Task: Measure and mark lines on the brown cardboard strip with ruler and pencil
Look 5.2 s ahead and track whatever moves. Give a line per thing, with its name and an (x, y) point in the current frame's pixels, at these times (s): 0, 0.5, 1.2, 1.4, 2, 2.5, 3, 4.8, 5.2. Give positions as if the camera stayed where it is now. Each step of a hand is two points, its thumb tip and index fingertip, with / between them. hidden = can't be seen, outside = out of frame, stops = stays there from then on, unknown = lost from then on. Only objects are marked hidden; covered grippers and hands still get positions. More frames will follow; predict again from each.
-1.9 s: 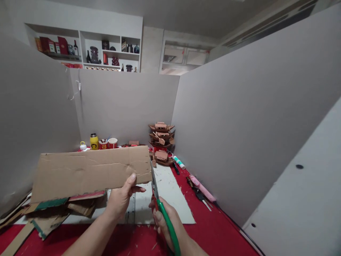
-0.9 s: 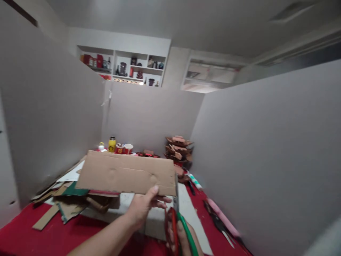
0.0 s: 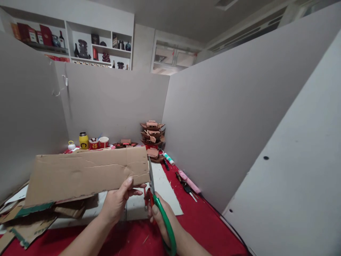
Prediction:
brown cardboard strip: (91, 174) (90, 175) (91, 175) (91, 175) (93, 175) (94, 177) (96, 177) (67, 168) (74, 155)
green and orange handled scissors: (153, 196) (154, 195) (156, 193) (156, 193) (157, 192) (157, 191) (159, 189) (168, 184) (168, 184)
red pencil: (145, 198) (145, 198) (145, 198) (145, 198) (145, 198) (145, 198) (145, 198) (140, 198) (124, 185)
left hand: (132, 176)/(140, 176) (133, 177)/(139, 176) (134, 178)/(140, 177) (134, 179)/(141, 178) (136, 180)/(142, 179) (136, 181)/(143, 181) (137, 183)/(145, 185) (113, 164)/(115, 170) (118, 169)/(120, 175)
right hand: (152, 206)/(145, 204) (151, 204)/(146, 208) (151, 200)/(147, 204) (151, 200)/(147, 203) (153, 198)/(148, 202) (153, 196)/(151, 204) (155, 195)/(152, 202) (145, 194)/(144, 195) (131, 199)/(124, 198)

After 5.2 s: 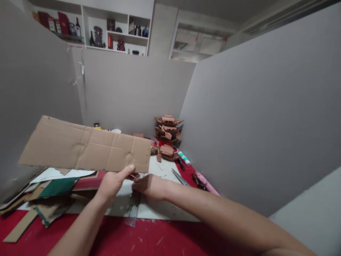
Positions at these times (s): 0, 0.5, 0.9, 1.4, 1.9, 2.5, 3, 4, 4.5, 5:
brown cardboard strip: (91, 147) (100, 150) (100, 153) (116, 174) (131, 195) (147, 219) (155, 215) stops
clear plastic ruler: (134, 203) (142, 204) (166, 200) (201, 173) (200, 171) (182, 161) (183, 178) (158, 159) (161, 154) (162, 151)
red pencil: (136, 179) (151, 199) (168, 195) (202, 187) (196, 166) (180, 156) (175, 175) (167, 180) (173, 174) (175, 175)
left hand: (135, 166)/(136, 171) (135, 166)/(138, 172) (135, 165)/(139, 171) (170, 198)/(171, 209) unknown
right hand: (144, 196)/(137, 193) (162, 209)/(154, 199) (170, 205)/(171, 207) (178, 182)/(179, 190) (183, 171)/(186, 174) (169, 158)/(173, 162) (163, 179)/(166, 186) (158, 179)/(159, 187) (162, 176)/(163, 184) (163, 177)/(164, 185)

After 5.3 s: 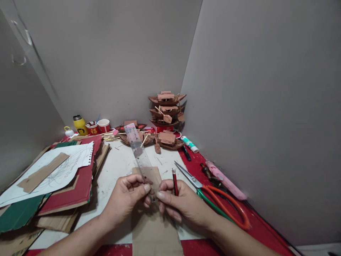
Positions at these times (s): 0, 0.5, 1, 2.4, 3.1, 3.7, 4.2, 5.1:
clear plastic ruler: (141, 162) (139, 161) (139, 161) (145, 187) (144, 186) (142, 184) (143, 182) (145, 175)
red pencil: (175, 184) (176, 184) (176, 185) (186, 188) (189, 186) (191, 183) (192, 180) (196, 174)
left hand: (152, 185)/(150, 187) (153, 187)/(151, 188) (154, 191)/(151, 193) (144, 174)/(142, 175) (143, 174)/(141, 173) (142, 174)/(140, 175) (142, 175)/(140, 176) (140, 172)/(138, 174)
right hand: (156, 192)/(161, 199) (156, 192)/(160, 199) (156, 195)/(160, 198) (170, 205)/(166, 211) (172, 200)/(168, 206) (173, 198)/(169, 204) (173, 194)/(170, 201) (174, 177)/(171, 186)

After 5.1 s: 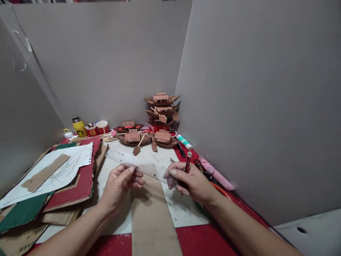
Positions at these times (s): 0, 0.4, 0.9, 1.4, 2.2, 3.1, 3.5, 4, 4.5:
clear plastic ruler: (142, 170) (143, 163) (153, 190) (129, 203) (136, 199) stops
red pencil: (187, 167) (186, 163) (181, 170) (165, 180) (168, 178) (169, 180) (171, 180) (168, 164) (162, 168)
left hand: (137, 167)/(136, 169) (126, 162)/(125, 165) (151, 195)/(146, 204) (135, 187)/(131, 173) (137, 185)/(132, 166) (140, 179)/(131, 167) stops
right hand: (168, 170)/(165, 179) (168, 166)/(169, 175) (166, 166)/(163, 172) (169, 160)/(155, 176) (163, 165)/(153, 174) (157, 170)/(151, 175) (153, 174)/(152, 175) (151, 162)/(153, 167) (149, 165)/(150, 171)

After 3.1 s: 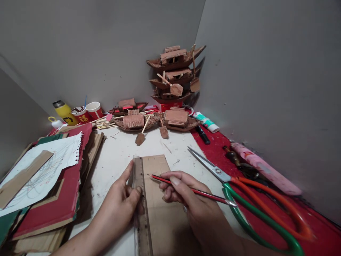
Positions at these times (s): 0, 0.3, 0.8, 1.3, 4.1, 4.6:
red pencil: (191, 190) (194, 187) (191, 168) (178, 168) (174, 178) (174, 178)
right hand: (170, 175)/(160, 179) (163, 179)/(161, 177) (160, 164)/(163, 170) (156, 164)/(158, 171) (153, 175)/(155, 182) (154, 174)/(156, 181)

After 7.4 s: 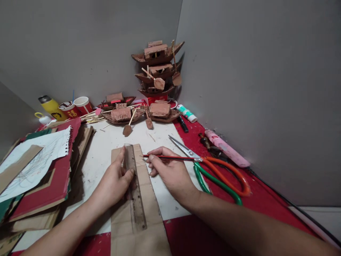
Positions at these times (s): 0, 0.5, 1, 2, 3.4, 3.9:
clear plastic ruler: (135, 185) (135, 186) (134, 187) (134, 187) (119, 146) (133, 187)
red pencil: (170, 158) (162, 160) (161, 161) (158, 163) (182, 170) (163, 189)
right hand: (149, 156)/(149, 158) (143, 159)/(143, 163) (142, 160)/(142, 165) (141, 162)/(141, 168) (158, 149)/(152, 144) (142, 171)/(139, 174)

